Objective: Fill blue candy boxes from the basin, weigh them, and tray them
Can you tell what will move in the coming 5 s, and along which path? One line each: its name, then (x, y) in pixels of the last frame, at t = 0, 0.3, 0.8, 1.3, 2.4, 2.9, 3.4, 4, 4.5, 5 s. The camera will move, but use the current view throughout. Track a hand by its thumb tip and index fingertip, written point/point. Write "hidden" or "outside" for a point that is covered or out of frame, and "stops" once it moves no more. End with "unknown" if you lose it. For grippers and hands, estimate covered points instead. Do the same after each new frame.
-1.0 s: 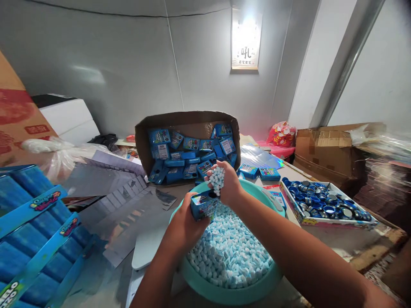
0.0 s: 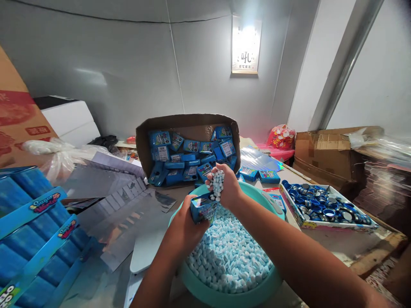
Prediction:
handful of blue and white candies: (217, 184) (218, 184) (215, 183) (214, 183) (215, 181) (213, 182) (211, 177) hidden hidden hidden
left hand: (205, 219)/(200, 200) (205, 219)/(201, 200) (204, 218)/(201, 199) (203, 218)/(199, 199) (208, 211)/(201, 197) (208, 211)/(203, 199) (208, 212)/(202, 201) (207, 209)/(201, 200) stops
right hand: (215, 165)/(215, 172) (215, 164)/(215, 172) (211, 165)/(210, 173) (209, 162)/(209, 173) (212, 159)/(211, 171) (211, 162)/(209, 174) (208, 162)/(206, 175) (206, 162)/(204, 183) (203, 165)/(196, 186) (200, 170)/(192, 183)

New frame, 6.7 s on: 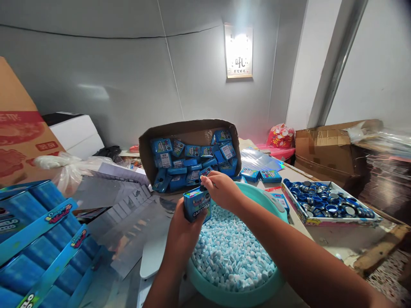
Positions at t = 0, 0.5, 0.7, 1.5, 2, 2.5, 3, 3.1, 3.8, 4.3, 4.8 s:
blue candy box: (197, 204) (191, 201) (191, 201) (195, 204) (212, 214) (220, 218) (216, 216) (217, 216) (216, 216) stops
handful of blue and white candies: hidden hidden hidden (217, 221) (233, 188) (225, 190) (224, 192) (223, 192) (221, 192) (220, 194) (219, 197)
left hand: (206, 207)/(197, 199) (202, 205)/(191, 199) (202, 206)/(190, 200) (203, 209)/(192, 202) (218, 227)/(209, 208) (219, 234)/(218, 215) (218, 227)/(215, 211) (220, 228)/(216, 211) (219, 226)/(213, 211) (218, 223)/(213, 211) (219, 221)/(214, 208)
right hand: (201, 176)/(208, 193) (212, 195)/(217, 202) (202, 241)/(213, 217) (222, 233)/(222, 228) (221, 183)/(224, 185) (216, 180)/(221, 182) (217, 178)/(222, 182) (217, 179)/(221, 181) (215, 179)/(219, 180) (214, 180)/(216, 181) (214, 183)/(213, 184)

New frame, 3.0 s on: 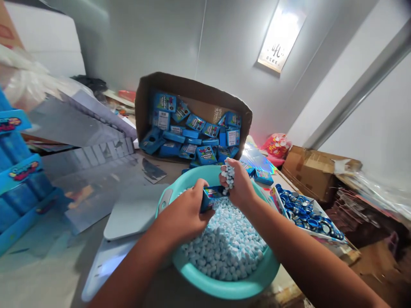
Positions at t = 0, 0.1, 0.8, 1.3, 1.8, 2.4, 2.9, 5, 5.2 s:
blue candy box: (212, 198) (213, 198) (211, 197) (211, 196) (210, 196) (211, 195) (211, 195) (136, 196) (137, 198)
left hand: (211, 210)/(211, 192) (213, 210)/(212, 192) (213, 209)/(209, 191) (212, 205)/(209, 192) (214, 204)/(210, 189) (215, 205)/(212, 189) (215, 203)/(215, 189) (144, 198)/(135, 177) (140, 192)/(130, 175)
right hand: (227, 159)/(229, 165) (226, 159)/(228, 164) (226, 158)/(227, 162) (226, 159)/(225, 162) (225, 162)/(222, 163) (235, 159)/(228, 162) (236, 158)/(230, 164) (201, 218)/(204, 204) (205, 215)/(206, 204)

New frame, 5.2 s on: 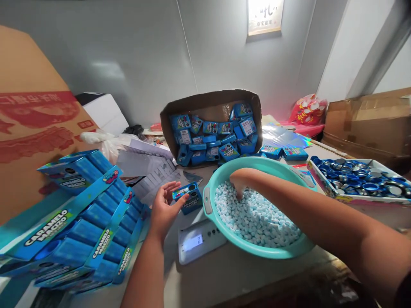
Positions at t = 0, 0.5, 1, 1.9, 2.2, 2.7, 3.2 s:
left hand: (188, 194)/(178, 184) (174, 191)/(176, 185) (159, 189)/(160, 186) (161, 189)/(166, 187) (160, 189)/(165, 187) (159, 188)/(164, 186) (167, 189)/(167, 184)
right hand: (243, 202)/(241, 192) (246, 203)/(241, 193) (234, 184)/(233, 179) (199, 179)/(199, 180) (193, 186)/(192, 188) (230, 190)/(226, 193) (235, 200)/(230, 196)

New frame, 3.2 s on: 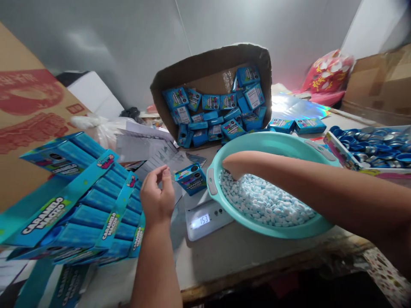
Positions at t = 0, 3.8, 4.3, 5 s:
blue candy box: hidden hidden (228, 129) (235, 120)
right hand: (241, 179)/(235, 176) (237, 134)/(240, 132) (233, 128)/(237, 129) (246, 116)/(249, 123)

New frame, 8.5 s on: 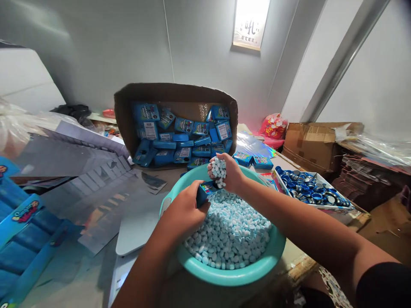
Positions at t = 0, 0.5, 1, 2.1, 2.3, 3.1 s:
blue candy box: (206, 193) (206, 193) (206, 191) (204, 189) (202, 188) (185, 180)
left hand: (209, 202)/(209, 186) (210, 201)/(209, 185) (210, 199)/(208, 184) (210, 196)/(209, 183) (209, 194)/(206, 181) (194, 180)/(183, 173)
right hand: (216, 155)/(214, 160) (215, 152)/(214, 160) (213, 153)/(212, 162) (213, 152)/(210, 163) (211, 152)/(211, 164) (195, 199)/(203, 193)

